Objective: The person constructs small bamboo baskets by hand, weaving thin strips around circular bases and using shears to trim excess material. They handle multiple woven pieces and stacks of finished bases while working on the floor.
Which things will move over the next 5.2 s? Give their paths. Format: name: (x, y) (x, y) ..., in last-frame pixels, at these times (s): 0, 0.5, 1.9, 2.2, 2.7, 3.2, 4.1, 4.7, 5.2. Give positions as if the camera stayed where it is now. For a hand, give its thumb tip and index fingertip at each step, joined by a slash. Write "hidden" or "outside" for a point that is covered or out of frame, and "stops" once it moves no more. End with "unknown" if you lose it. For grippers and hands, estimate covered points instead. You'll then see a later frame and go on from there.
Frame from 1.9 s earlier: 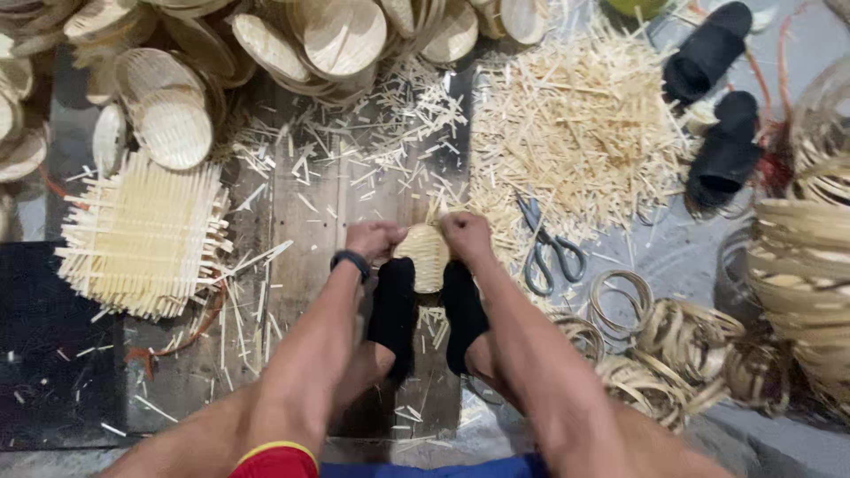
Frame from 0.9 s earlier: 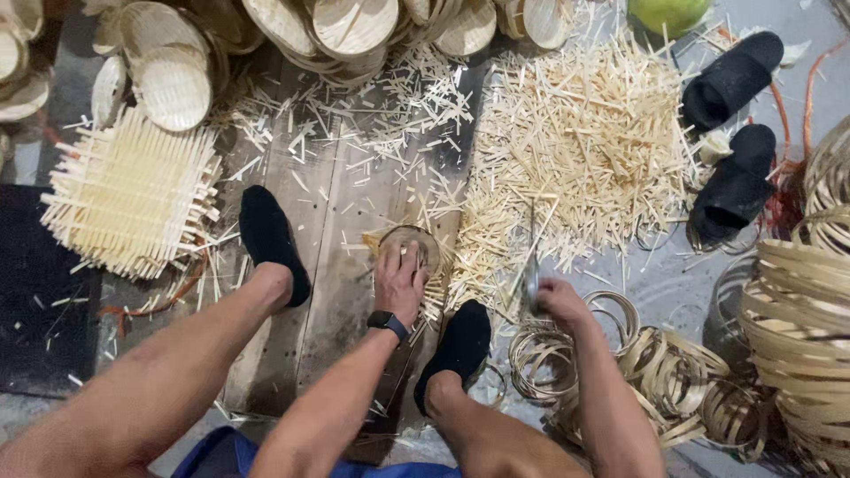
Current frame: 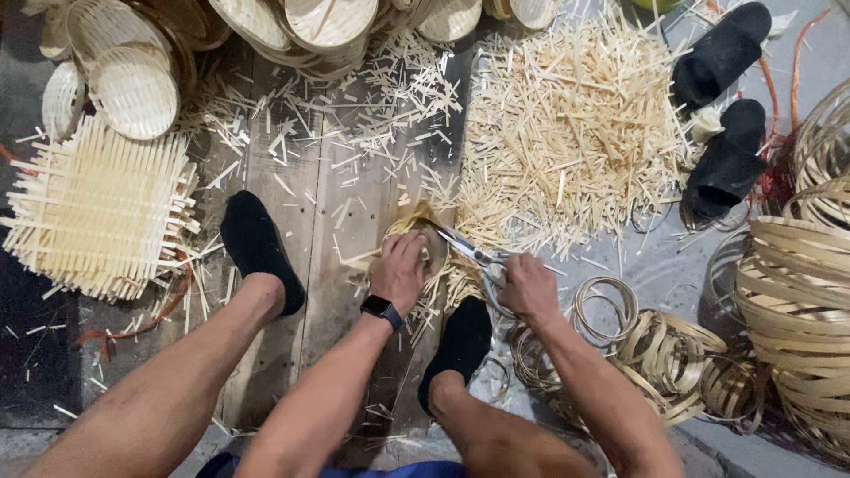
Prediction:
metal shears: (479, 260) (489, 255) (483, 254) (483, 255) (479, 256) (473, 250) (514, 249) stops
small round bamboo basket: (413, 247) (414, 247) (416, 251) (414, 253) (409, 249) (410, 251) (414, 251) (422, 270) (422, 261)
round wooden mold with block handle: (418, 246) (421, 247) (419, 248) (417, 250) (413, 247) (413, 249) (415, 252) (422, 270) (422, 258)
left hand: (418, 264)/(423, 239) (426, 263)/(428, 239) (429, 265)/(415, 233) (416, 269)/(423, 238) (422, 268)/(428, 242) (408, 267)/(425, 236) (417, 265)/(419, 231) (401, 252)/(393, 245) (399, 264)/(405, 263)
right hand: (497, 278)/(511, 264) (502, 275)/(514, 263) (486, 269)/(510, 254) (498, 267)/(513, 258) (488, 272)/(511, 261) (484, 267)/(506, 259) (512, 269)/(534, 264) (446, 257)/(449, 258) (448, 274)/(445, 279)

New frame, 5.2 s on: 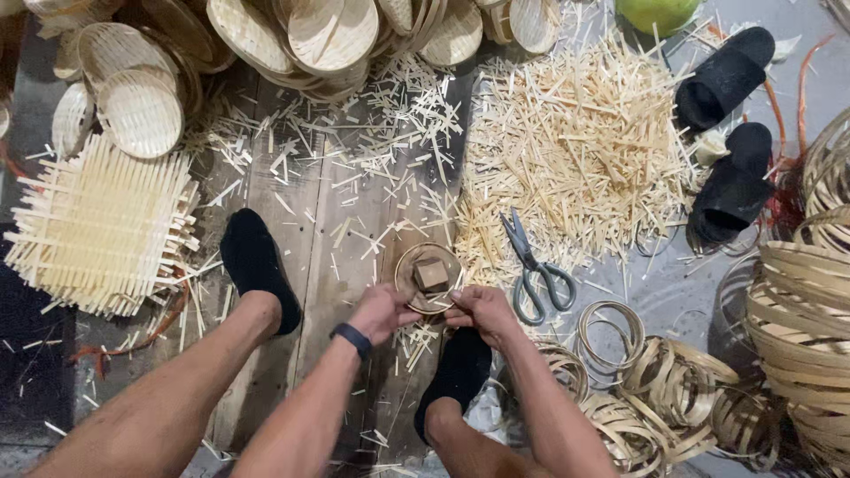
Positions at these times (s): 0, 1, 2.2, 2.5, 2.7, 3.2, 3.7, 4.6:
small round bamboo basket: (429, 279) (403, 273) hidden hidden hidden hidden hidden hidden
round wooden mold with block handle: (429, 276) (444, 292) (408, 272) (409, 269) (411, 268) (393, 266) hidden hidden
woven bamboo mat: (102, 226) (102, 226) (102, 226) (86, 219) (87, 213) (206, 124) (427, 257) (417, 259)
woven bamboo mat: hidden hidden hidden hidden hidden (100, 183) (311, 161) (311, 161)
left hand: (406, 281)/(412, 281) (392, 240)/(388, 255) (213, 212)/(182, 192) (147, 257)/(94, 245) (111, 262)/(106, 259) (171, 251)/(179, 252) (387, 288)/(365, 257) (372, 267)/(369, 256)
right hand: (455, 292)/(452, 297) (459, 302)/(450, 305) (432, 289)/(424, 296) (439, 292)/(432, 304) (440, 291)/(433, 303) (470, 275)/(442, 277) (459, 282)/(461, 268) (452, 279)/(454, 268)

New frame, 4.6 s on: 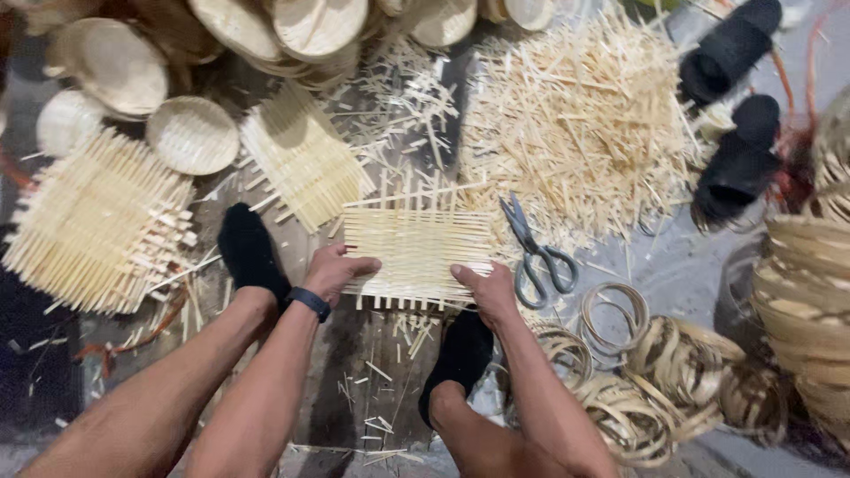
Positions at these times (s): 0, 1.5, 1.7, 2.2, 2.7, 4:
bamboo strip hoop: hidden (485, 354) (477, 334) (448, 349) (447, 352) (430, 298)
left hand: (374, 262)/(370, 252) (455, 270)/(465, 279) (449, 286)/(454, 296) (428, 255)/(430, 304) (414, 251)/(417, 300) (412, 237)/(396, 256)
right hand: (454, 270)/(456, 260) (492, 305)/(495, 292) (496, 297)/(496, 286) (450, 314)/(448, 300) (431, 314)/(436, 296) (461, 241)/(477, 263)

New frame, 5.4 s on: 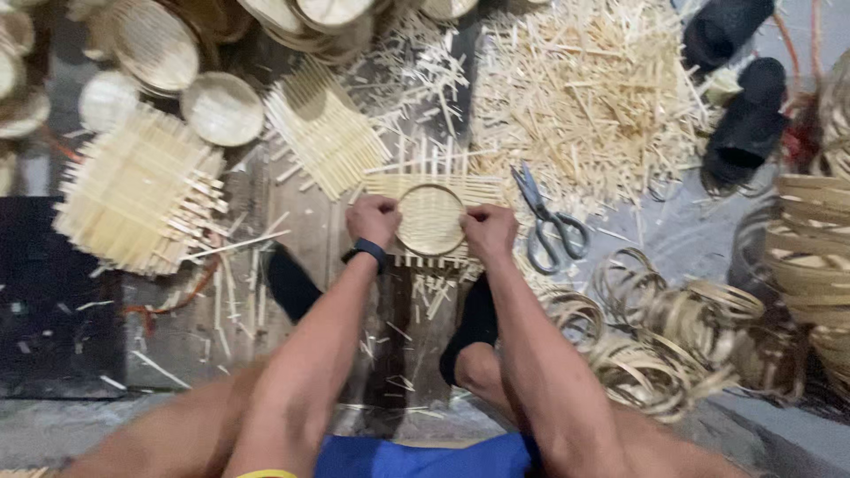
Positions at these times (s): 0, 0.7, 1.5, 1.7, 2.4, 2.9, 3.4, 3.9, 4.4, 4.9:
metal shears: (549, 223) (549, 223) (549, 223) (549, 223) (549, 223) (549, 223) (549, 223) (549, 223) (542, 238) (554, 244)
woven bamboo mat: (432, 212) (432, 212) (430, 206) (428, 206) (434, 214) (433, 215) (435, 218) (428, 222) (414, 217) (426, 212)
bamboo strip hoop: (430, 219) (435, 220) (433, 226) (431, 225) (436, 217) (434, 223) (434, 223) (424, 222) (412, 220) (422, 219)
left hand: (398, 213)/(396, 204) (404, 208)/(399, 205) (424, 214)/(428, 188) (424, 204)/(429, 190) (430, 180)/(430, 182) (429, 187)/(428, 188) (423, 190)/(417, 186) (414, 233)/(421, 216) (430, 237)/(416, 206) (432, 238)/(420, 205)
right hand: (464, 216)/(471, 211) (466, 217)/(471, 213) (437, 224)/(439, 182) (435, 223)/(441, 183) (424, 249)/(418, 264) (451, 194)/(460, 213) (457, 195)/(467, 216) (578, 255)/(588, 254) (549, 273)/(555, 253) (550, 244)/(551, 243)

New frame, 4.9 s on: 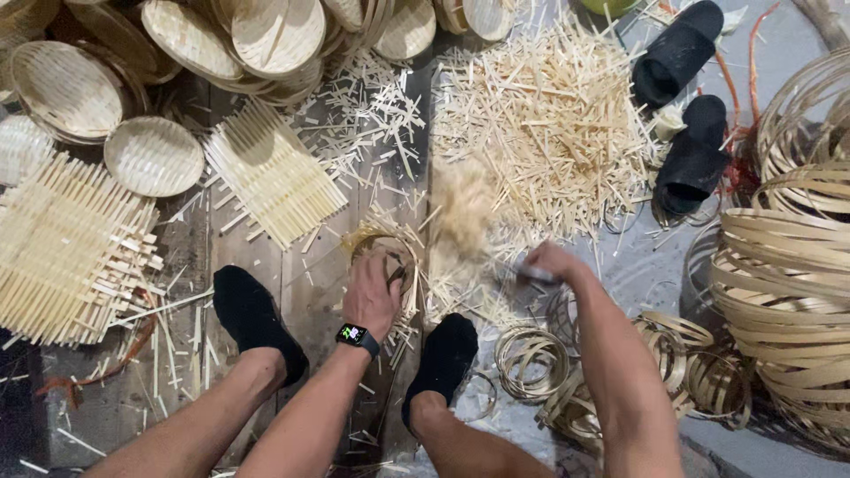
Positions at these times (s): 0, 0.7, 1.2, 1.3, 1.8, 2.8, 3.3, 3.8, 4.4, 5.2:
metal shears: (526, 272) (484, 299) (460, 273) (459, 271) (470, 272) (454, 265) (454, 268) (462, 270) (455, 266) (507, 249)
round wooden mold with block handle: (385, 263) (387, 253) (392, 257) (393, 259) (382, 260) (391, 264) (388, 272) (386, 270) (390, 271) (394, 278)
left hand: (397, 282)/(382, 249) (389, 273)/(394, 235) (401, 278)/(399, 245) (407, 275)/(399, 245) (404, 282)/(402, 252) (398, 285)/(408, 256) (388, 281)/(398, 257) (392, 289)/(399, 253) (399, 291)/(412, 263) (381, 257)/(372, 250)
right hand: (522, 273)/(523, 271) (475, 316)/(497, 298) (478, 289)/(491, 278) (472, 286)/(492, 273) (478, 287)/(501, 271) (458, 280)/(484, 264) (468, 282)/(484, 268) (479, 278)/(492, 264) (469, 283)/(488, 261) (447, 273)/(453, 260)

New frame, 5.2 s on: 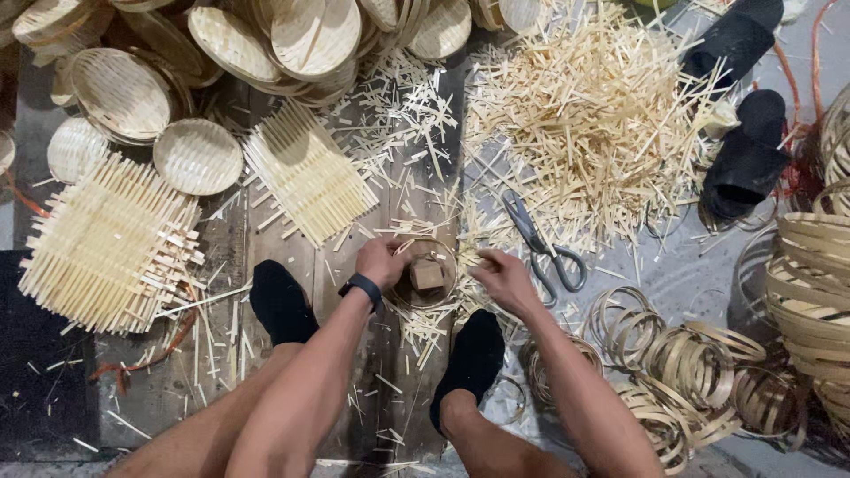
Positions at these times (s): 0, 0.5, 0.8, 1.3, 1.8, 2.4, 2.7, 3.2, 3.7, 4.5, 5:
round wooden mold with block handle: (425, 274) (432, 277) (433, 277) (444, 275) (459, 289) (458, 283) (420, 282) (415, 272) hidden hidden hidden
woven bamboo mat: (308, 171) (308, 171) (308, 171) (308, 171) (308, 171) (308, 171) (308, 171) (299, 180) (418, 252) (420, 271) (417, 271)
left hand: (412, 252)/(404, 245) (413, 255)/(406, 253) (408, 287)/(413, 290) (422, 285)/(420, 277) (416, 229)/(416, 240) (441, 191)/(435, 189) (395, 252)/(391, 248) (288, 215)/(280, 218) (410, 293)/(408, 296) (397, 287)/(392, 277) (384, 283)/(334, 262)
right hand: (479, 270)/(485, 258) (460, 265)/(462, 271) (458, 285)/(460, 292) (452, 292)/(456, 284) (474, 301)/(462, 295) (481, 298)/(463, 288) (448, 279)/(437, 276) (442, 283)/(438, 296) (467, 271)/(463, 262) (462, 275)/(464, 258) (461, 274)/(464, 259)

